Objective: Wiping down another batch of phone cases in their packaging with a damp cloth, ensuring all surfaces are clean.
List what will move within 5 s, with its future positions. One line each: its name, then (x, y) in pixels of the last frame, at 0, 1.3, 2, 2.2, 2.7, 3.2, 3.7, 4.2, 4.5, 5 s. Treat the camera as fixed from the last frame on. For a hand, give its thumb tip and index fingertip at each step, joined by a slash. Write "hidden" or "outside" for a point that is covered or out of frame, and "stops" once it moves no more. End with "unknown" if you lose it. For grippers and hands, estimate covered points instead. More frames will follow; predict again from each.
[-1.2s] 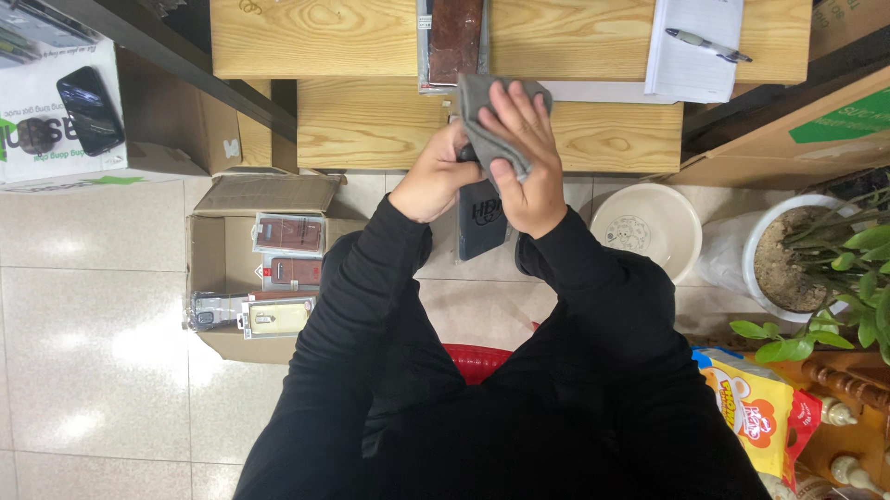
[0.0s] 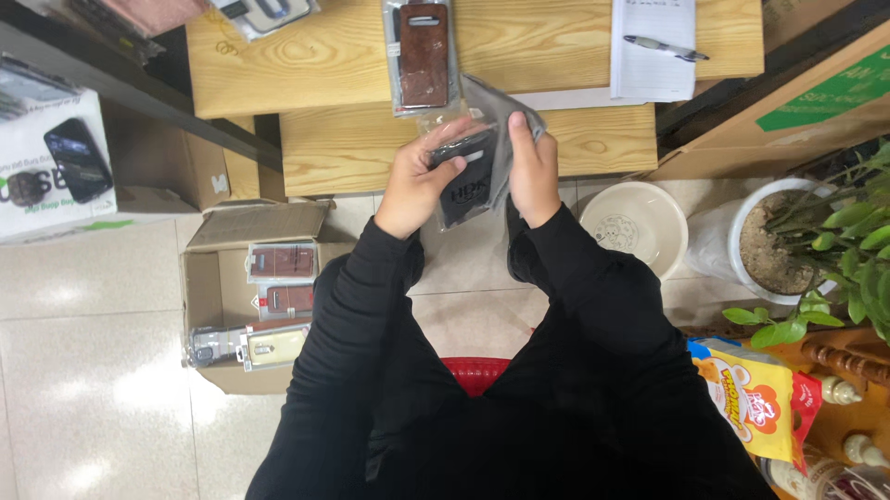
black phone case in clear plastic sleeve: (466, 174) (451, 153) (438, 117) (430, 116) (412, 139) (455, 153) (448, 141) (456, 148) (489, 183) (403, 126)
gray cleaning cloth: (501, 125) (480, 151) (513, 137) (512, 140) (470, 161) (467, 139) (517, 121) (462, 159) (508, 122) (491, 138)
left hand: (467, 165)/(470, 121) (432, 141)/(427, 107) (437, 132)/(426, 105) (431, 130)/(422, 108) (370, 120)/(415, 104) (416, 141)/(462, 117) (434, 162)/(442, 108) (415, 149)/(448, 122) (484, 209)/(482, 122) (380, 147)/(359, 86)
right hand: (521, 119)/(503, 106) (479, 143)/(461, 169) (538, 104)/(512, 106) (529, 116)/(510, 110) (441, 199)/(438, 166) (434, 201)/(422, 140) (528, 148)/(519, 101) (438, 205)/(427, 148) (521, 130)/(518, 74) (501, 157)/(485, 128)

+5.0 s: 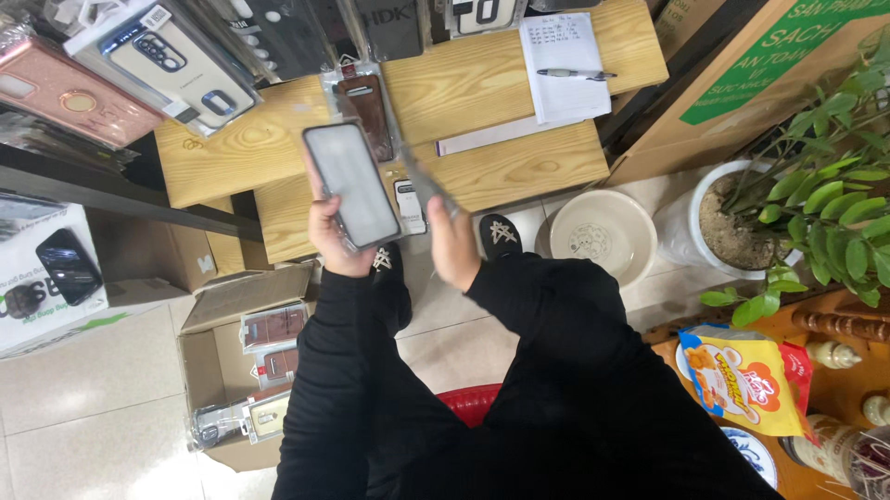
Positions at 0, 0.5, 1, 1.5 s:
black phone case in clear plastic sleeve: (350, 183) (394, 200) (396, 192) (392, 186)
gray cleaning cloth: (424, 181) (419, 184) (437, 181) (397, 208)
left hand: (331, 206)/(306, 157) (375, 221)/(377, 177) (378, 220)/(367, 152) (344, 194)/(373, 160)
right hand: (434, 196)/(420, 172) (420, 205)/(411, 160) (445, 207)/(428, 162) (384, 257)/(367, 207)

